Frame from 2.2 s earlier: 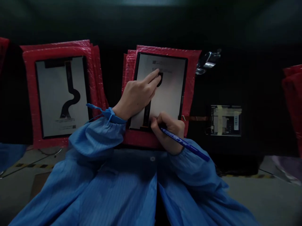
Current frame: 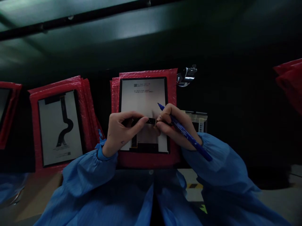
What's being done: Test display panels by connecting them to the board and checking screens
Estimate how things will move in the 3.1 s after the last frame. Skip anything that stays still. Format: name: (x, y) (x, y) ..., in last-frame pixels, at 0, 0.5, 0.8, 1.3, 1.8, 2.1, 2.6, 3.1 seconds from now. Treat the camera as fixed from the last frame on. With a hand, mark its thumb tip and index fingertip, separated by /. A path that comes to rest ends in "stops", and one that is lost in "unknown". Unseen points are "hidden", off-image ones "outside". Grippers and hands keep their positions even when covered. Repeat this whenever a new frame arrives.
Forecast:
blue pen: (185, 132) (179, 131) (180, 131) (181, 131) (182, 131) (182, 131) (180, 132) (185, 134)
left hand: (147, 117)/(146, 121) (154, 124)/(152, 123) (150, 118)/(147, 120) (149, 116)/(146, 119) (149, 116)/(147, 120) (149, 117)/(148, 119) (151, 119)/(150, 122) (153, 122)/(151, 125)

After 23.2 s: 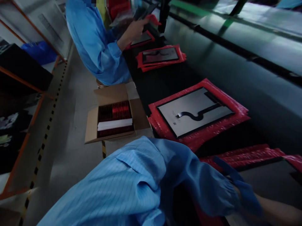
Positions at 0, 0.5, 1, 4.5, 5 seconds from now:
display panel with black flex cable: hidden (262, 205) (279, 216) (178, 111) (178, 111)

